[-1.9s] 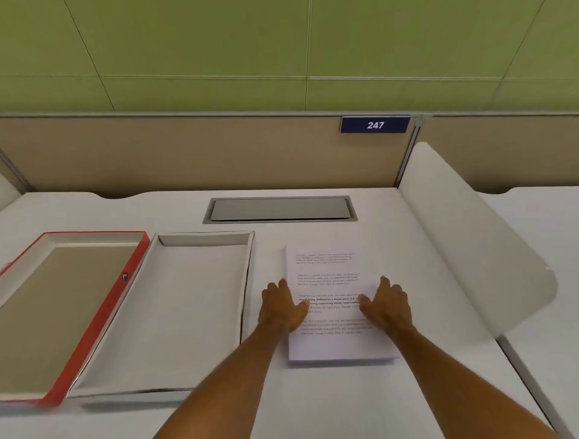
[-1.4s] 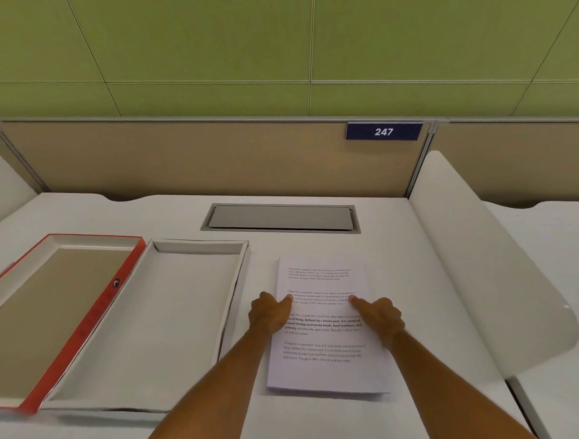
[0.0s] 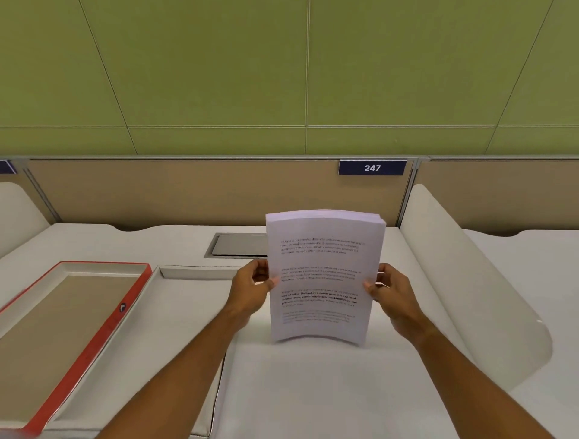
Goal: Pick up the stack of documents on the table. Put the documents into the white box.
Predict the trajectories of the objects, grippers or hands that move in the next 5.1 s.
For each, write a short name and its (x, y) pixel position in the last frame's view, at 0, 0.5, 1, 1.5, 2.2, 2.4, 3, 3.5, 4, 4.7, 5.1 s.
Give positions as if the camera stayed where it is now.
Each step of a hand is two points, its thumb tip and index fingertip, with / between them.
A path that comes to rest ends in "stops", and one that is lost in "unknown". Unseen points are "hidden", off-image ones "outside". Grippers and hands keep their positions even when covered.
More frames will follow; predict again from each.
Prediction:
stack of printed documents: (323, 278) (323, 283) (322, 280) (322, 283) (323, 287) (315, 286) (226, 305) (186, 333) (181, 336) (179, 339) (177, 339)
left hand: (278, 277)/(275, 269) (285, 227)/(281, 234) (276, 214)/(281, 231) (277, 265)/(276, 255) (275, 286)/(271, 280) (262, 285)/(259, 276) (170, 293)/(169, 291) (140, 318)/(136, 313) (146, 316)/(132, 313) (150, 313)/(152, 314) (141, 292)/(156, 312)
right hand: (364, 281)/(363, 274) (368, 227)/(356, 242) (370, 219)/(365, 238) (364, 275)/(366, 267) (365, 297)/(362, 291) (358, 289)/(354, 284) (265, 292)/(264, 300) (215, 317)/(219, 318) (210, 317)/(210, 318) (198, 323)/(197, 325) (188, 317)/(198, 333)

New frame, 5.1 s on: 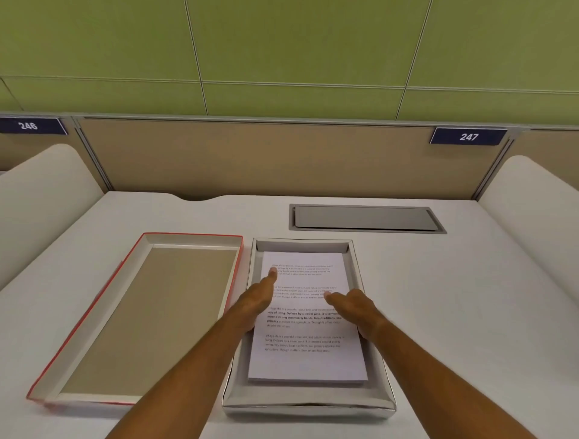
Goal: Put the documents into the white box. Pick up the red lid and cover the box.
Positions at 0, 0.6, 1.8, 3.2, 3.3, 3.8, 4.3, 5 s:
red box lid: (156, 311) (156, 311) (156, 311) (168, 298) (164, 289) (199, 257) (237, 264) (315, 298)
left hand: (275, 267)/(280, 287) (254, 258)/(258, 294) (308, 299)/(276, 257) (193, 314)/(196, 319) (184, 294)/(187, 297) (85, 218)/(108, 215) (121, 263)/(143, 257) (240, 302)/(239, 310)
right hand: (327, 293)/(333, 308) (347, 274)/(337, 295) (322, 299)/(349, 258) (242, 306)/(277, 271) (235, 297)/(269, 266) (219, 300)/(215, 309) (284, 288)/(274, 294) (381, 313)/(373, 318)

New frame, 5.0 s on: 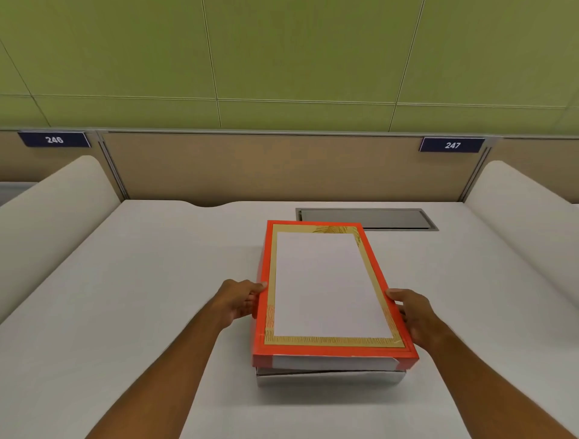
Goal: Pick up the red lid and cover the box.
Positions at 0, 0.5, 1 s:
red box lid: (326, 288) (326, 295) (324, 300)
right hand: (388, 292)/(380, 298) (383, 297)/(379, 304) (377, 284)/(378, 289)

